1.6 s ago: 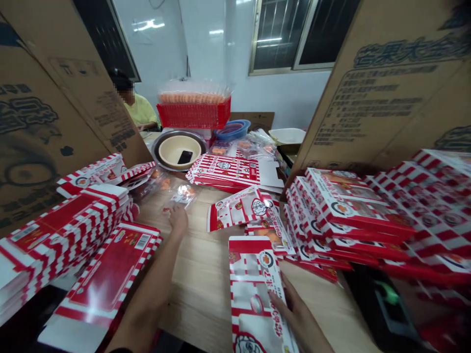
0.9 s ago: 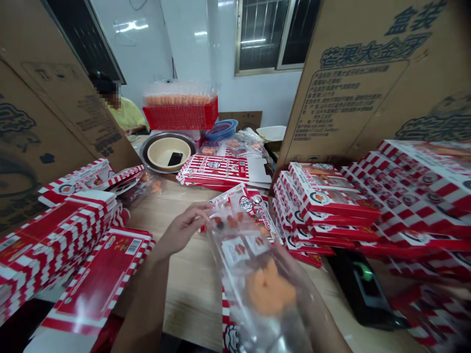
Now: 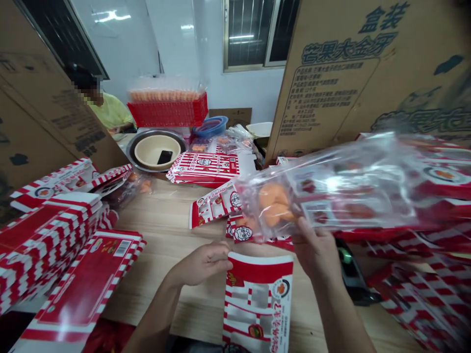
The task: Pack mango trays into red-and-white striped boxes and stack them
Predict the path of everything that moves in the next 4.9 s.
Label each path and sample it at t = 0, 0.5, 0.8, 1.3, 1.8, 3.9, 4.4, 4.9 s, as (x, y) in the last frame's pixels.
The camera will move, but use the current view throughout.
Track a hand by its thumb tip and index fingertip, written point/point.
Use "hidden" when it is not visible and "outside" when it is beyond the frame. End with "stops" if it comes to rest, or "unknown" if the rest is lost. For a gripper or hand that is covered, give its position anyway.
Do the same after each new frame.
red-and-white striped box: (258, 304) (253, 306) (255, 303) (242, 293) (247, 205) (238, 193) stops
red-and-white striped box: (217, 204) (217, 204) (217, 204) (217, 204) (207, 197) hidden (235, 262) (236, 278)
clear plastic mango tray: (331, 191) (278, 224) (280, 225) (240, 291) (248, 209) stops
clear plastic mango tray: hidden hidden hidden hidden hidden hidden (157, 202) (179, 210)
left hand: (232, 262)/(232, 266) (237, 262)/(231, 267) (240, 268)/(239, 253) (221, 237)/(223, 243) (196, 203)/(200, 204) unknown
right hand: (295, 216)/(287, 209) (289, 247)/(282, 232) (304, 209)/(302, 195) (270, 276)/(253, 249) (265, 185)/(262, 177) unknown

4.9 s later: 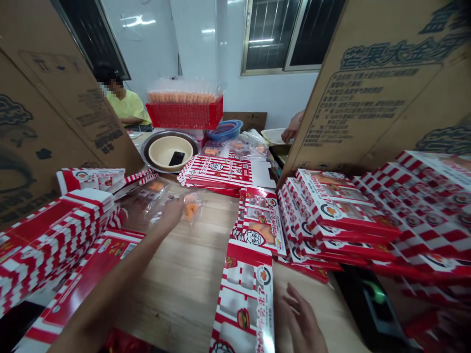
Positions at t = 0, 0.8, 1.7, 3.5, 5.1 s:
red-and-white striped box: (244, 299) (244, 299) (247, 322) (257, 211) (259, 211)
clear plastic mango tray: (186, 215) (270, 261) (383, 228) (256, 216) (258, 214)
right hand: (287, 299)/(286, 284) (284, 275)/(280, 248) (333, 236)/(337, 221) (266, 206)/(275, 191) unknown

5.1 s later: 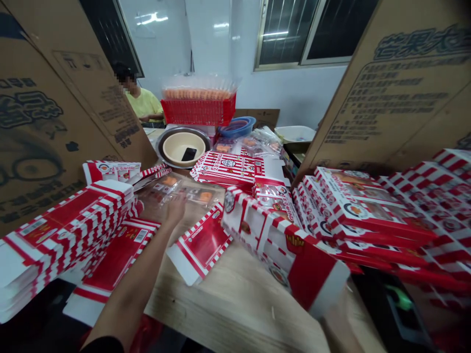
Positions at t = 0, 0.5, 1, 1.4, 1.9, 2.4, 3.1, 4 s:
red-and-white striped box: hidden (270, 312) (270, 312) (270, 315) (297, 336) (294, 347) (284, 329) (283, 342)
clear plastic mango tray: (193, 196) (216, 191) (294, 275) (455, 262) (408, 251) (369, 248) (315, 217) (312, 250)
left hand: (189, 197)/(187, 194) (186, 189)/(186, 193) (269, 224)/(272, 224) (278, 271)/(279, 257) (276, 272)/(276, 243) (280, 267)/(279, 243) (266, 262)/(265, 267) (272, 278)/(261, 286)

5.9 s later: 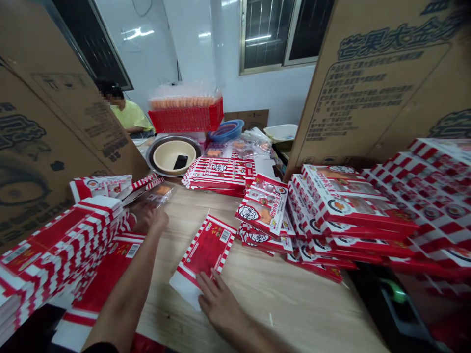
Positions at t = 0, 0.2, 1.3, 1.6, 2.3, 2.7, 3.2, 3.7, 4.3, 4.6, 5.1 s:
red-and-white striped box: (205, 257) (206, 278) (211, 280) (256, 317) (279, 323) (292, 352) outside (274, 343) outside outside outside
clear plastic mango tray: hidden (161, 202) (337, 256) (388, 245) (360, 270) hidden (289, 283) (331, 246) (352, 304) (333, 307) outside
right hand: (199, 302)/(199, 298) (204, 331)/(208, 324) (321, 264)/(316, 249) (310, 261)/(300, 225) (328, 297)/(320, 301) (386, 255)/(379, 235) (300, 316)/(268, 243) (331, 245)/(324, 235) (367, 241)/(352, 225) (356, 258)/(338, 252) (314, 325)/(302, 321)

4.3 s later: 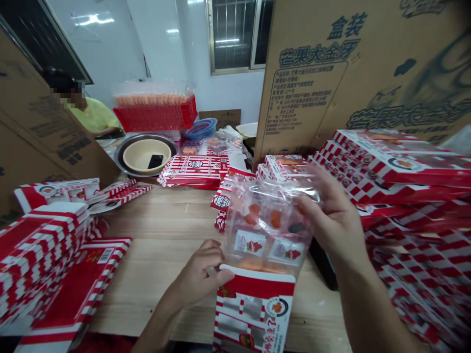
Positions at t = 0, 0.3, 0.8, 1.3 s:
red-and-white striped box: (254, 312) (246, 308) (250, 302) (234, 251)
clear plastic mango tray: (266, 227) (260, 237) (249, 307) (234, 258)
left hand: (231, 271)/(225, 279) (221, 260)/(217, 261) (222, 259)/(219, 257) (216, 207)/(214, 204)
right hand: (295, 200)/(288, 191) (290, 214)/(280, 213) (267, 271)/(261, 272) (276, 251)/(261, 224)

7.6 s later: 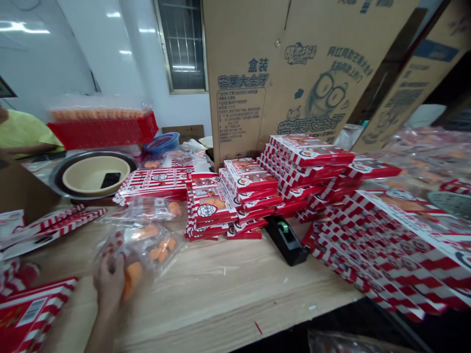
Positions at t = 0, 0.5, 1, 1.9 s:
clear plastic mango tray: (151, 210) (163, 225) (170, 261) hidden

